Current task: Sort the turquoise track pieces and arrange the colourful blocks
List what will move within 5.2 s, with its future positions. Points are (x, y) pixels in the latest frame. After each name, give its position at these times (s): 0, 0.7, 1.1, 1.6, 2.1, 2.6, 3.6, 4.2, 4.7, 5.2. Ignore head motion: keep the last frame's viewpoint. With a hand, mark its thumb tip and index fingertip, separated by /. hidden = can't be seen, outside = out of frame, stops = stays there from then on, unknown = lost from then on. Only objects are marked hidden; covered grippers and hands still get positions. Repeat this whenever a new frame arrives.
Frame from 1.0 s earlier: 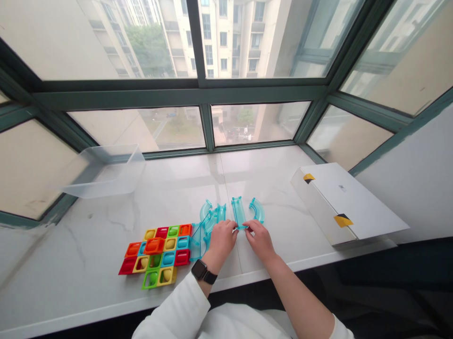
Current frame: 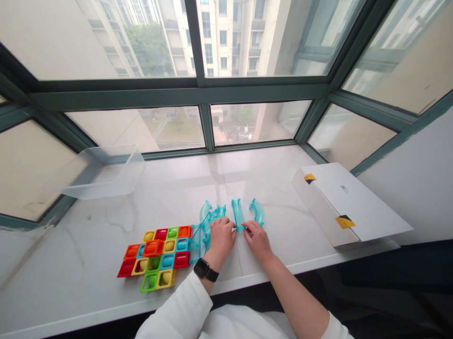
straight turquoise track piece: (195, 242) (195, 242) (195, 242) (195, 242) (195, 242) (195, 242) hidden (193, 227) (192, 247) (215, 259)
left hand: (235, 229)/(236, 229) (235, 229)/(236, 229) (235, 229)/(236, 229) (235, 230)/(235, 231) (235, 230)/(235, 231) (235, 230)/(235, 231) (200, 233)/(198, 231) (186, 233)/(190, 236) (191, 269)/(191, 263) (212, 280)/(217, 280)
right hand: (247, 229)/(241, 225) (246, 231)/(241, 222) (247, 232)/(242, 222) (248, 231)/(241, 223) (249, 229)/(244, 220) (249, 230)/(245, 221) (249, 244)/(249, 231) (249, 250)/(245, 236) (238, 255)/(236, 243) (214, 265)/(214, 269)

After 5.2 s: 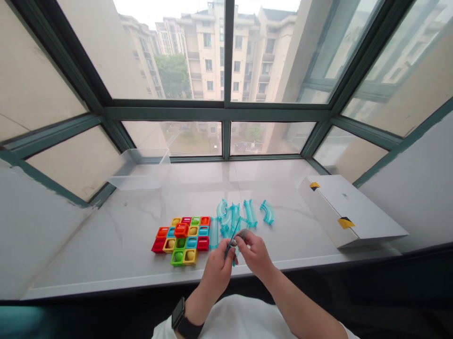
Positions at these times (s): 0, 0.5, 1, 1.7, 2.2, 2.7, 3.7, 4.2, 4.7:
straight turquoise track piece: (236, 235) (240, 241) (240, 240) (249, 234) (249, 217) (254, 208) stops
left hand: (235, 247)/(238, 251) (236, 252)/(238, 252) (237, 249)/(239, 249) (247, 255)/(246, 243) (249, 232)/(244, 224) (252, 227)/(253, 225) (249, 222)/(250, 221) stops
right hand: (237, 236)/(235, 242) (249, 224)/(244, 244) (242, 236)/(242, 242) (249, 234)/(249, 226) (255, 236)/(250, 232) (261, 225)/(257, 221) (259, 221)/(253, 218) (259, 222)/(253, 218) (260, 223)/(255, 214)

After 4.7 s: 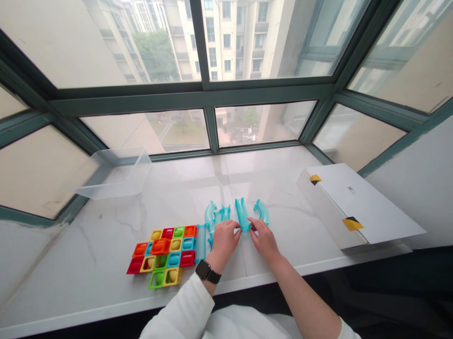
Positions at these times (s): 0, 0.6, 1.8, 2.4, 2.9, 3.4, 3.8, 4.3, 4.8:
curved turquoise track piece: hidden hidden (212, 261) (212, 261) (213, 262) (222, 249) (224, 255) (231, 257) (247, 256)
left hand: (240, 230)/(241, 229) (240, 230)/(241, 229) (204, 264)/(206, 257) (202, 257)/(205, 260) (206, 267)/(209, 264) (220, 261)/(223, 259) (225, 261)/(224, 262) (233, 265)/(228, 268) (238, 262)/(243, 255)
right hand: (253, 229)/(247, 219) (253, 229)/(248, 219) (222, 267)/(215, 259) (226, 269)/(220, 260) (218, 255)/(216, 254) (225, 252)/(228, 254) (226, 255)/(230, 256) (242, 240)/(241, 255) (251, 234)/(253, 248)

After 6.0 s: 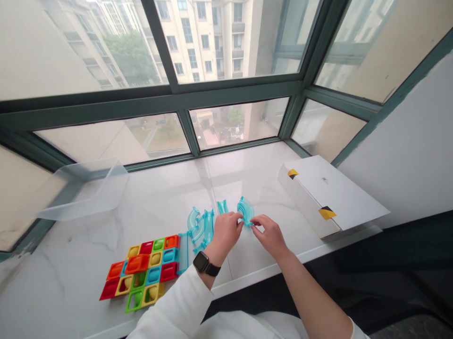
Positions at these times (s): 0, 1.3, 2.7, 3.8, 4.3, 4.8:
left hand: (242, 222)/(244, 219) (241, 220)/(242, 219) (203, 236)/(205, 236) (190, 277)/(195, 266) (196, 275)/(199, 266) (194, 273)/(197, 278)
right hand: (254, 225)/(251, 224) (253, 223)/(249, 222) (250, 241)/(245, 239) (207, 276)/(201, 273) (211, 271)/(205, 272) (212, 262)/(207, 245)

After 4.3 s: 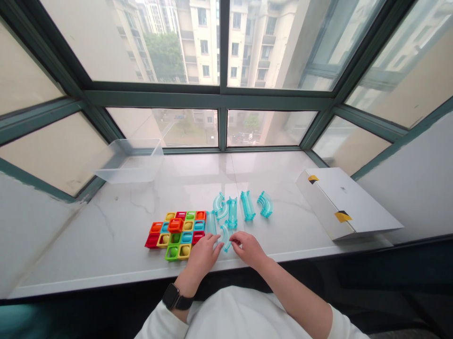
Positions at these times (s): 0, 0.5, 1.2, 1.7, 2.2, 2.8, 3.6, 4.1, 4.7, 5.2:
curved turquoise track piece: (225, 237) (224, 236) (214, 230) (225, 230) (233, 228) (244, 228) (247, 229) (243, 220) (269, 201) (270, 197)
left hand: (221, 243)/(222, 237) (220, 241)/(221, 246) (212, 238)/(211, 244) (224, 239)/(221, 244) (234, 238)/(234, 240) (235, 241)/(237, 241) (245, 233)/(244, 241) (248, 226)/(247, 233) (266, 215)/(266, 213) (268, 207)/(267, 205)
right hand: (234, 243)/(229, 242) (234, 237)/(231, 223) (234, 240)/(229, 227) (234, 235)/(229, 236) (236, 233)/(235, 235) (248, 219)/(247, 229) (251, 227)/(246, 218) (251, 237)/(251, 225) (273, 219)/(270, 215) (276, 210)/(271, 205)

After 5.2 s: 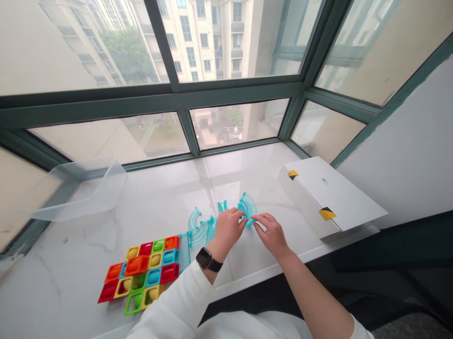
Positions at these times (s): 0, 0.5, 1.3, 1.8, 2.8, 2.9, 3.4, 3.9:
left hand: (247, 219)/(246, 216) (245, 219)/(245, 216) (244, 217)/(244, 217) (244, 217)/(244, 217) (227, 219)/(229, 218) (214, 225)/(217, 223) (181, 283)/(185, 272) (178, 299)/(185, 286)
right hand: (255, 222)/(249, 217) (255, 221)/(249, 216) (254, 221)/(248, 217) (254, 221)/(248, 217) (257, 225)/(253, 216) (260, 228)/(258, 221) (224, 256)/(224, 255) (214, 246)/(217, 252)

